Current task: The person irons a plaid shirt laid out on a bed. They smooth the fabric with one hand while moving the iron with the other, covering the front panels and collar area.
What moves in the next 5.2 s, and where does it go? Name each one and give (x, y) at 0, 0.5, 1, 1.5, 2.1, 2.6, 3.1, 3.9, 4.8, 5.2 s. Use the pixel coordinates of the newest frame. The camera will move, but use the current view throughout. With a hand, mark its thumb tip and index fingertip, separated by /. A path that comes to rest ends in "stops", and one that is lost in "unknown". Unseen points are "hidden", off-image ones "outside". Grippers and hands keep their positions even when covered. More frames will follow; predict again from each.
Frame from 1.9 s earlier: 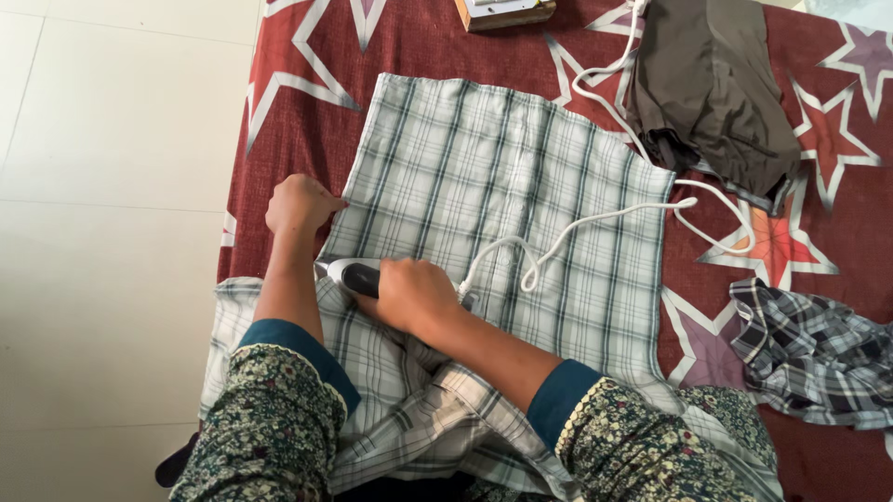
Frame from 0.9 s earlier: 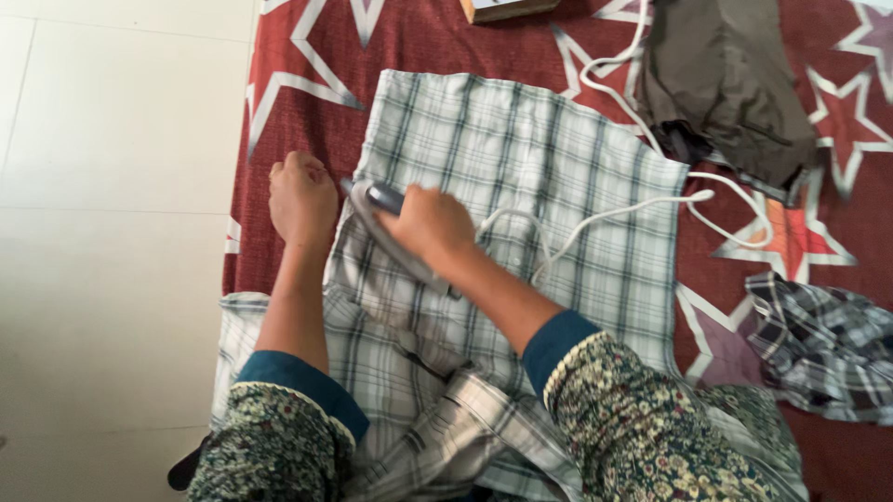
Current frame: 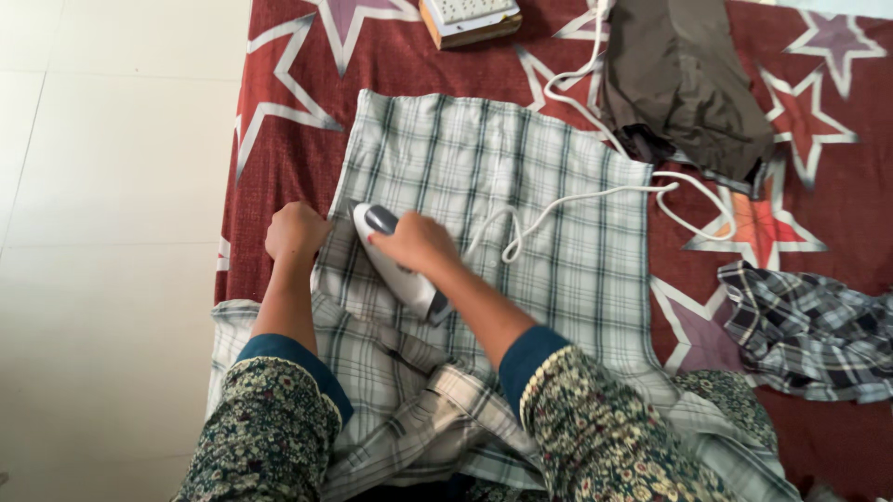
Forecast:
white and grey electric iron: (400, 262) (370, 253) (383, 157) (366, 207) (370, 304) (345, 279) (380, 319) (467, 194) (444, 253) (463, 196)
left hand: (324, 225)/(312, 219) (322, 190)/(314, 192) (315, 168)/(322, 170) (295, 178)/(308, 176) (272, 195)/(283, 190) (262, 191)/(270, 189) (318, 210)/(316, 210) (390, 215)/(375, 181) (389, 228)/(378, 192) (393, 227)/(382, 191)
right hand: (373, 241)/(401, 249) (352, 204)/(359, 228) (373, 98)/(376, 117) (344, 159)/(353, 185) (339, 280)/(364, 300) (299, 254)/(336, 269) (350, 289)/(372, 313) (478, 148)/(473, 162) (444, 208)/(442, 220) (469, 152)/(463, 172)

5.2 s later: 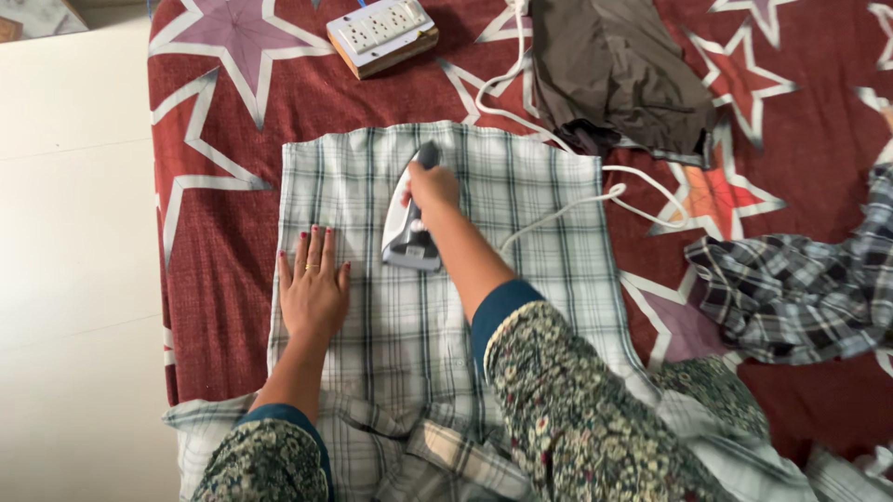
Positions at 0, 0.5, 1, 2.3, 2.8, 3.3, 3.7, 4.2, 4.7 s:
white and grey electric iron: (416, 212) (413, 177) (389, 282) (392, 218) (365, 247) (353, 175) (347, 288) (315, 205) (317, 222)
left hand: (346, 264)/(327, 230) (339, 263)/(323, 227) (361, 249)/(328, 221) (394, 202)/(375, 156) (360, 227)/(334, 183) (349, 157)/(329, 114) (345, 274)/(308, 230) (311, 185)/(281, 146) (312, 204)/(283, 161)
right hand: (412, 166)/(410, 187) (404, 128)/(404, 148) (379, 228)/(385, 250) (510, 256)/(537, 231) (502, 237)/(522, 212) (493, 225)/(512, 200) stops

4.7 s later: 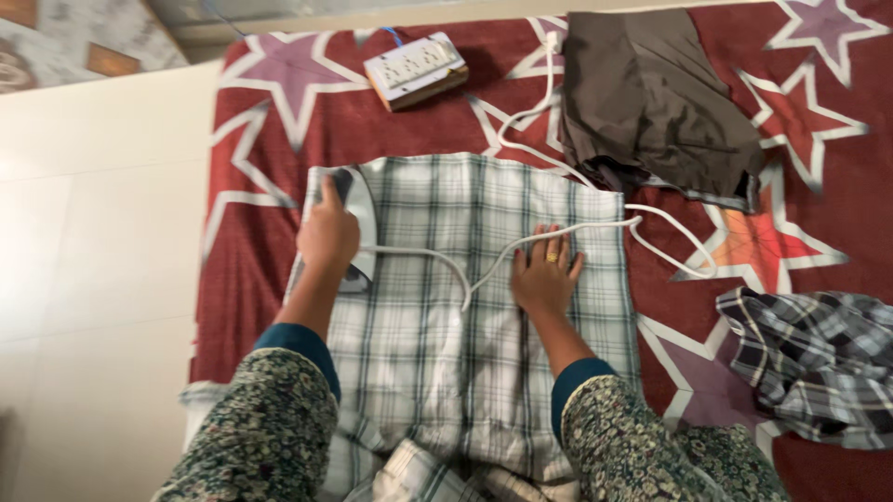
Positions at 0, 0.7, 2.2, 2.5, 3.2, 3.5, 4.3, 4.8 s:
white and grey electric iron: (346, 230) (330, 278) (426, 281) (431, 251) (422, 378) (429, 314) (432, 279) (422, 347)
left hand: (342, 214)/(322, 174) (326, 262)/(296, 225) (429, 272)/(408, 226) (431, 241)/(415, 196) (428, 370)/(405, 316) (434, 306)/(414, 257) (431, 265)/(418, 219) (437, 318)/(408, 282)
right hand: (518, 253)/(543, 226) (530, 316)/(538, 283) (523, 308)/(532, 275) (524, 305)/(531, 275) (527, 313)/(533, 281) (527, 311)/(534, 281) (529, 315)/(537, 282) (530, 323)/(539, 291)

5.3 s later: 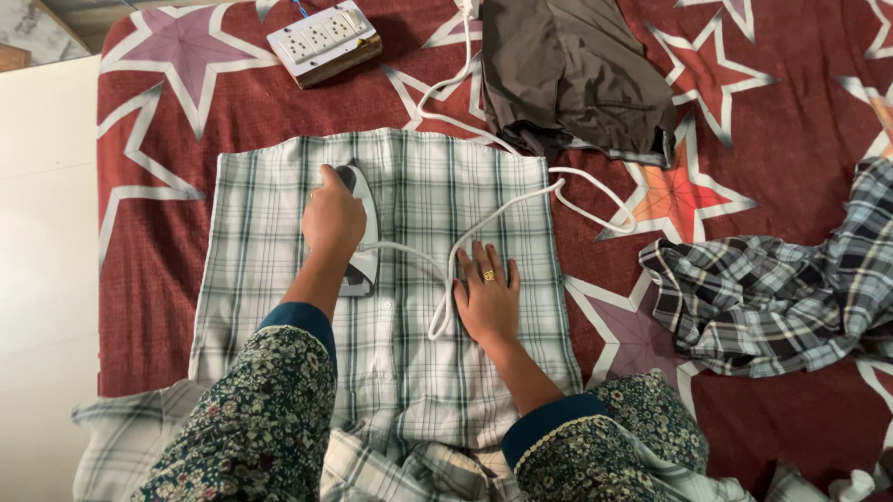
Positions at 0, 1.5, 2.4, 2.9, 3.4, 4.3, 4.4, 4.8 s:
white and grey electric iron: (352, 230) (351, 222) (290, 281) (274, 213) (276, 336) (243, 236) (244, 238) (265, 316)
left hand: (357, 200)/(322, 170) (351, 191)/(333, 162) (289, 248)/(246, 224) (270, 182)/(238, 161) (277, 303)/(238, 287) (242, 206)/(207, 187) (243, 209)/(207, 188) (269, 286)/(221, 258)

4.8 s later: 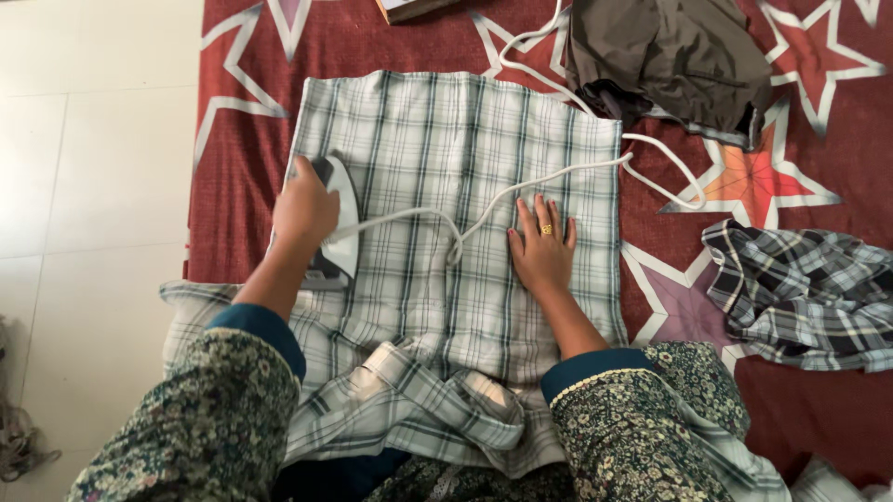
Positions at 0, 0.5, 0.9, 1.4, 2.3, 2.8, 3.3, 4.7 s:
white and grey electric iron: (328, 223) (398, 261) (424, 187) (421, 217) (414, 233) (412, 280) (420, 200) (407, 284)
left hand: (336, 195)/(298, 162) (416, 234)/(385, 198) (438, 162)/(409, 130) (434, 189)/(405, 153) (426, 206)/(396, 181) (425, 255)/(394, 224) (436, 175)/(404, 142) (425, 257)/(399, 228)

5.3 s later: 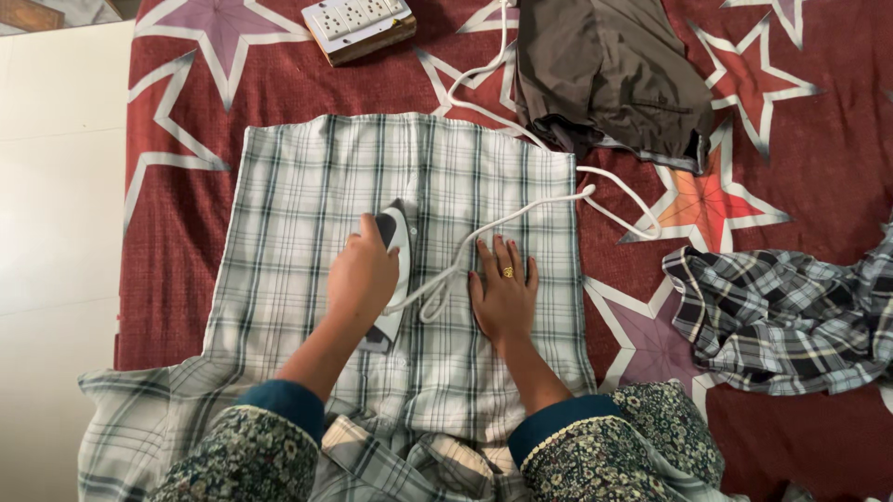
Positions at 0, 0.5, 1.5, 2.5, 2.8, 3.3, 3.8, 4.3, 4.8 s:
white and grey electric iron: (382, 276) (384, 241) (382, 207) (383, 184) (378, 213) (359, 280) (364, 351) (371, 242) (371, 247)
left hand: (397, 251)/(366, 229) (399, 210)/(372, 186) (397, 178)/(370, 145) (398, 153)/(376, 121) (392, 182)/(371, 153) (376, 249)/(350, 216) (379, 323)/(345, 291) (384, 211)/(352, 181) (375, 216)/(350, 186)

